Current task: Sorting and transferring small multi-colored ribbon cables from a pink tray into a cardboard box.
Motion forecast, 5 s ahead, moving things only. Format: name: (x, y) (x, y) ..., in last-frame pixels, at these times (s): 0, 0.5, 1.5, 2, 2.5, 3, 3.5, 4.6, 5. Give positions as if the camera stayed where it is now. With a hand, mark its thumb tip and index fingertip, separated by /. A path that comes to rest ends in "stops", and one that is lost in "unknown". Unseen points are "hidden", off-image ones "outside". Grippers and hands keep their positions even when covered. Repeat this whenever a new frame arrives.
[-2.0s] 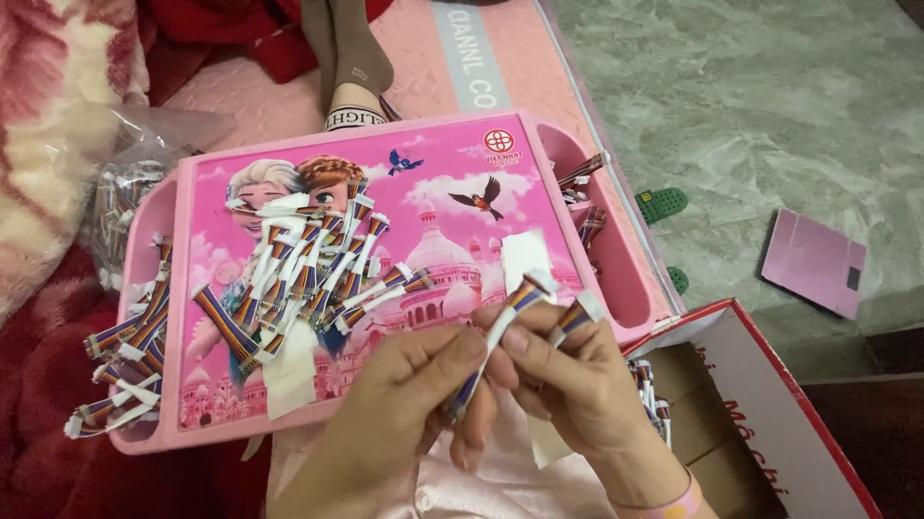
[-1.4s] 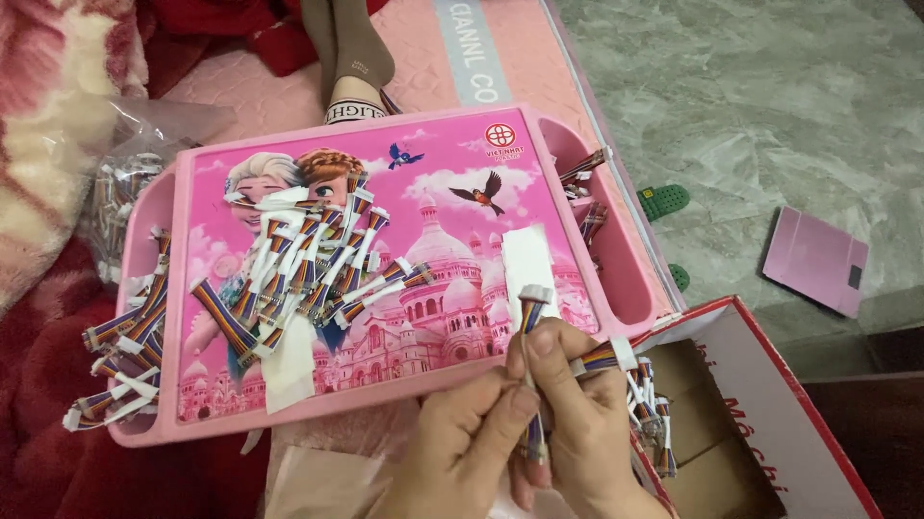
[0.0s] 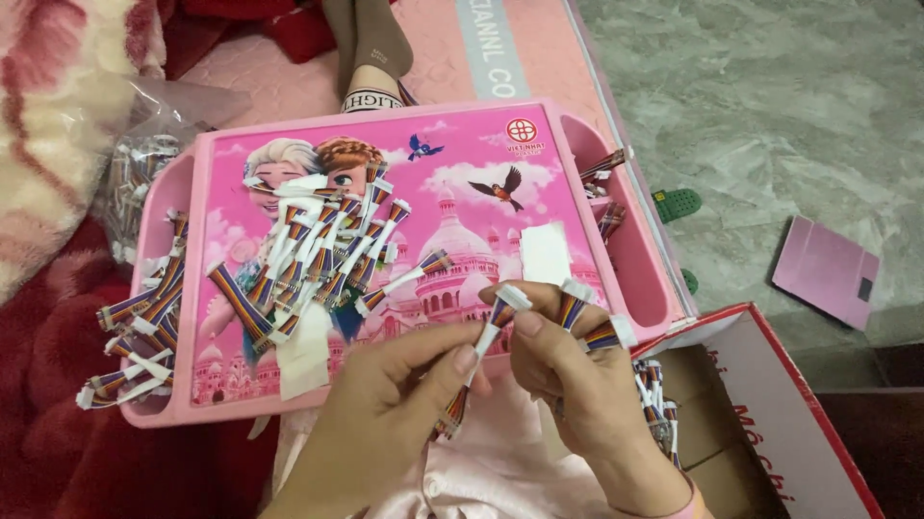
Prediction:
bunch of multicolored ribbon cables: (585, 332) (593, 357) (568, 356) (580, 368) (581, 352) (580, 346) (519, 366) (534, 357) (516, 337)
multicolored ribbon cable: (478, 353) (487, 354) (485, 356) (511, 369) (523, 373) hidden hidden hidden hidden
multicolored ribbon cable: (403, 280) (403, 280) (403, 280) (403, 280) (403, 280) (405, 288) (444, 387) hidden hidden
left hand: (465, 368)/(492, 335) (476, 376)/(486, 349) (476, 394)/(498, 397) (506, 420)/(519, 424) (518, 422)/(534, 424) (392, 300)/(388, 282) (429, 361)/(449, 347) (357, 270)/(341, 255) (427, 354)/(449, 321)
right hand: (526, 320)/(492, 294) (508, 341)/(496, 336) (503, 357)/(482, 330) (524, 344)/(503, 377) (535, 334)/(510, 376) (537, 307)/(508, 273) (466, 370)/(437, 381) (501, 328)/(470, 336) (470, 317)/(447, 298)

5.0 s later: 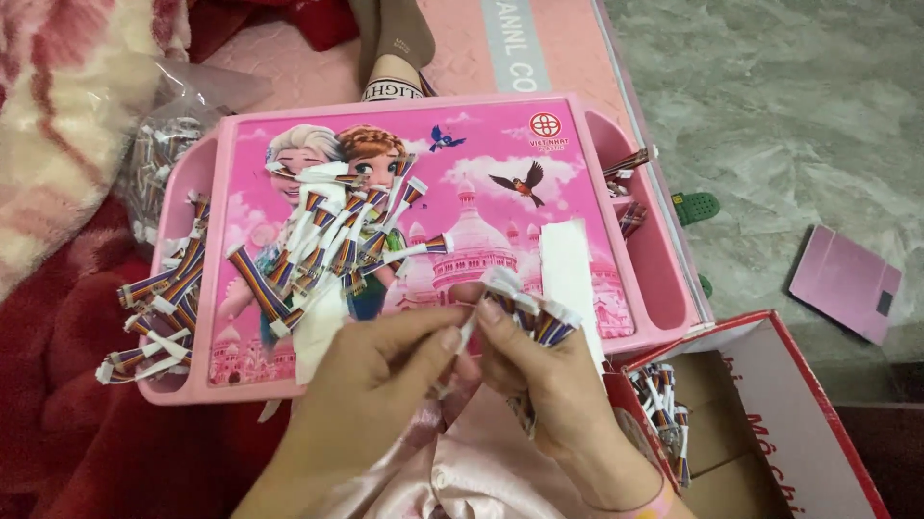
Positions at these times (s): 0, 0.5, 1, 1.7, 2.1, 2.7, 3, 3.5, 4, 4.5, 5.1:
bunch of multicolored ribbon cables: (537, 334) (552, 364) (568, 361) (558, 372) (578, 351) (593, 330) (561, 330) (578, 341) (591, 337) (570, 338) (598, 357)
multicolored ribbon cable: (469, 326) (495, 340) (511, 335) (497, 354) (524, 356) hidden hidden hidden hidden hidden hidden
multicolored ribbon cable: (404, 254) (404, 254) (404, 254) (404, 254) (404, 254) (408, 243) (461, 315) (496, 329) hidden hidden hidden
multicolored ribbon cable: hidden hidden hidden hidden hidden hidden (404, 226) (404, 226) (403, 229) (491, 286) (551, 331)
left hand: (447, 347)/(470, 315) (477, 385)/(462, 366) (494, 394)/(487, 388) (480, 402)/(459, 381) (516, 427)/(522, 421) (395, 259)/(395, 244) (444, 309)/(476, 323) (490, 373)/(507, 340) (391, 245)/(380, 234) (465, 325)/(473, 297) (517, 386)/(501, 364)
right hand: (492, 312)/(468, 292) (502, 353)/(482, 337) (515, 357)/(490, 317) (497, 375)/(490, 338) (532, 331)/(523, 323) (589, 281)/(562, 330) (544, 298)/(507, 283) (517, 321)/(509, 309) (565, 301)/(533, 315) (529, 304)/(502, 289) (538, 353)/(536, 332)

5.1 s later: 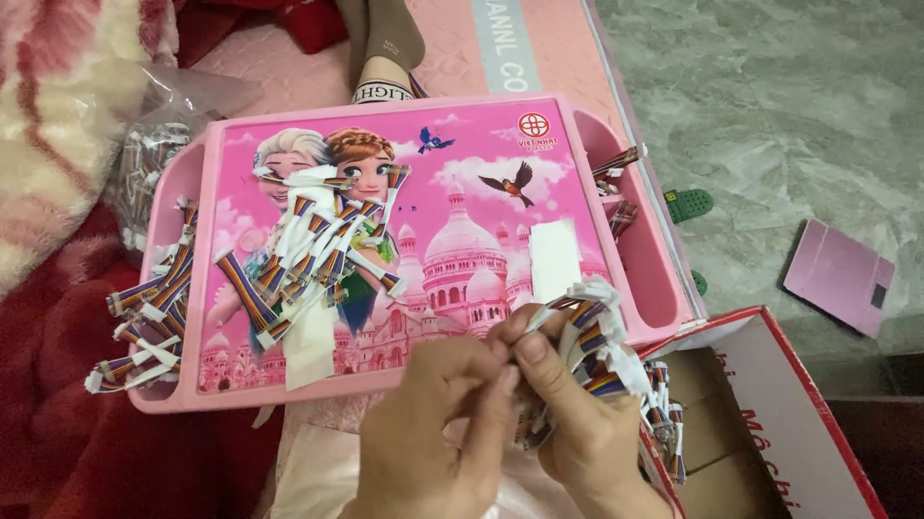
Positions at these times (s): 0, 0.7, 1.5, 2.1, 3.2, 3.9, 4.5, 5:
bunch of multicolored ribbon cables: (585, 353) (588, 340) (609, 328) (547, 358) (538, 407) (541, 401) (539, 393) (516, 393)
multicolored ribbon cable: (531, 329) (532, 351) hidden hidden hidden hidden hidden hidden
multicolored ribbon cable: (388, 206) (388, 206) (398, 216) (473, 404) (435, 429) (472, 398) hidden hidden
left hand: (505, 384)/(488, 363) (521, 407)/(492, 411) (373, 237)/(368, 231) (424, 364)/(456, 358) (479, 353)/(470, 343) (465, 359)/(494, 310) (411, 362)/(420, 299) (290, 282)/(274, 287)
right hand: (526, 351)/(523, 330) (541, 319)/(530, 330) (578, 299)/(566, 296) (537, 325)/(500, 321) (503, 417)/(469, 370) (494, 410)/(482, 383) (523, 383)/(504, 399) (500, 375)/(528, 366)

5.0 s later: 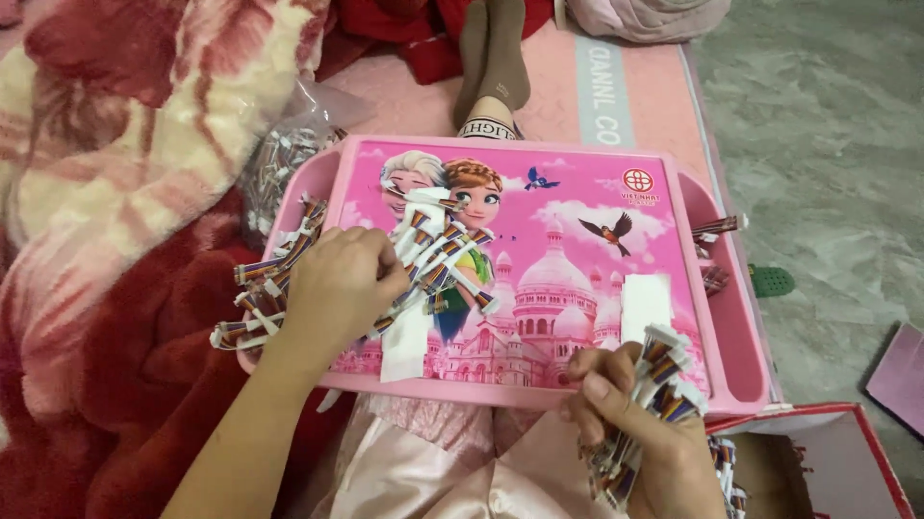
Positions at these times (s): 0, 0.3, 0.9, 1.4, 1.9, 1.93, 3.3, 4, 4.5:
bunch of multicolored ribbon cables: (642, 411) (596, 361) (690, 389) (906, 437) (756, 468) stops
multicolored ribbon cable: hidden (424, 295) (559, 377) (512, 362) (583, 419) (593, 425) (631, 433) (613, 427) (645, 406)
left hand: (396, 274)/(382, 276) (424, 288)/(437, 292) (544, 374)/(580, 365) (500, 350)/(528, 360) (570, 418)/(588, 400) (581, 427)/(599, 408) (605, 488)/(606, 488) (591, 487)/(590, 495) (388, 205)/(398, 185)
right hand: (592, 394)/(621, 391) (558, 336)/(544, 314) (584, 377)/(584, 314) (826, 416)/(808, 430) (736, 426)/(748, 403) (731, 423)/(737, 400) (634, 423)/(617, 432) (606, 434)/(593, 439) (644, 388)/(642, 373)

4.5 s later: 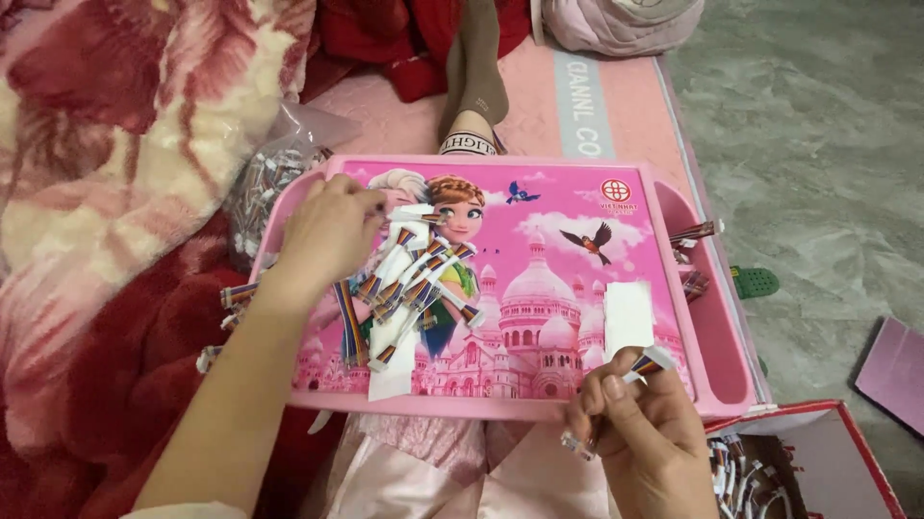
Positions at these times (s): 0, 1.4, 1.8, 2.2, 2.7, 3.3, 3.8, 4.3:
multicolored ribbon cable: (618, 401) (574, 428) (559, 434) (564, 421) (564, 426) (555, 436) (599, 389) (623, 339)
multicolored ribbon cable: (404, 215) (540, 440) (536, 416) (524, 392) (521, 392) (513, 404) hidden hidden
bunch of multicolored ribbon cables: hidden hidden hidden hidden hidden hidden (443, 253) (527, 396)
left hand: (371, 216)/(379, 197) (536, 406)/(538, 397) (521, 388)/(539, 371) (534, 419)/(552, 401) (531, 402)/(544, 401) (518, 386)/(549, 389) (441, 266)/(426, 264) (526, 373)/(545, 390)
right hand: (617, 383)/(614, 369) (529, 432)/(521, 437) (531, 435)/(510, 410) (529, 442)/(516, 405) (529, 432)/(513, 434) (520, 440)/(505, 411) (558, 388)/(538, 357) (574, 333)/(558, 317)

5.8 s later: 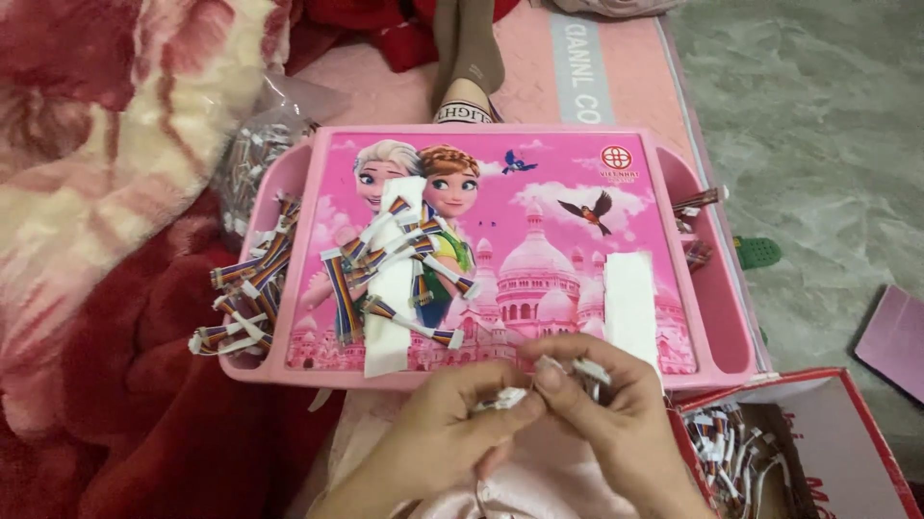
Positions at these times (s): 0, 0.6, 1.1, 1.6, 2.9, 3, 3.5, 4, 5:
multicolored ribbon cable: (592, 379) hidden hidden hidden (628, 317) (617, 310) (607, 331) (601, 345) hidden
bunch of multicolored ribbon cables: (498, 402) (398, 361) (518, 361) (514, 394) (445, 376) (458, 391) (474, 396) (464, 397) (403, 360)
multicolored ribbon cable: hidden (465, 269) (558, 325) (554, 352) hidden hidden hidden hidden hidden
multicolored ribbon cable: hidden hidden hidden (442, 270) (495, 313) (526, 337) (541, 323) (525, 344) hidden
multicolored ribbon cable: hidden hidden (461, 240) (461, 240) (461, 240) (461, 240) (461, 240) (461, 240) (465, 261)
left hand: (525, 406)/(531, 409) (438, 337)/(442, 316) (491, 367)/(552, 313) (514, 406)/(562, 361) (455, 396)/(481, 347) (484, 406)/(505, 390) (492, 413)/(524, 379) (480, 417)/(508, 371) (423, 370)/(443, 305)
right hand: (547, 372)/(534, 348) (502, 290)/(510, 273) (603, 337)/(583, 316) (587, 361)/(565, 354) (565, 298)/(535, 303) (556, 312)/(526, 284) (526, 335)/(521, 342) (530, 335)/(511, 313) (487, 282)/(487, 256)

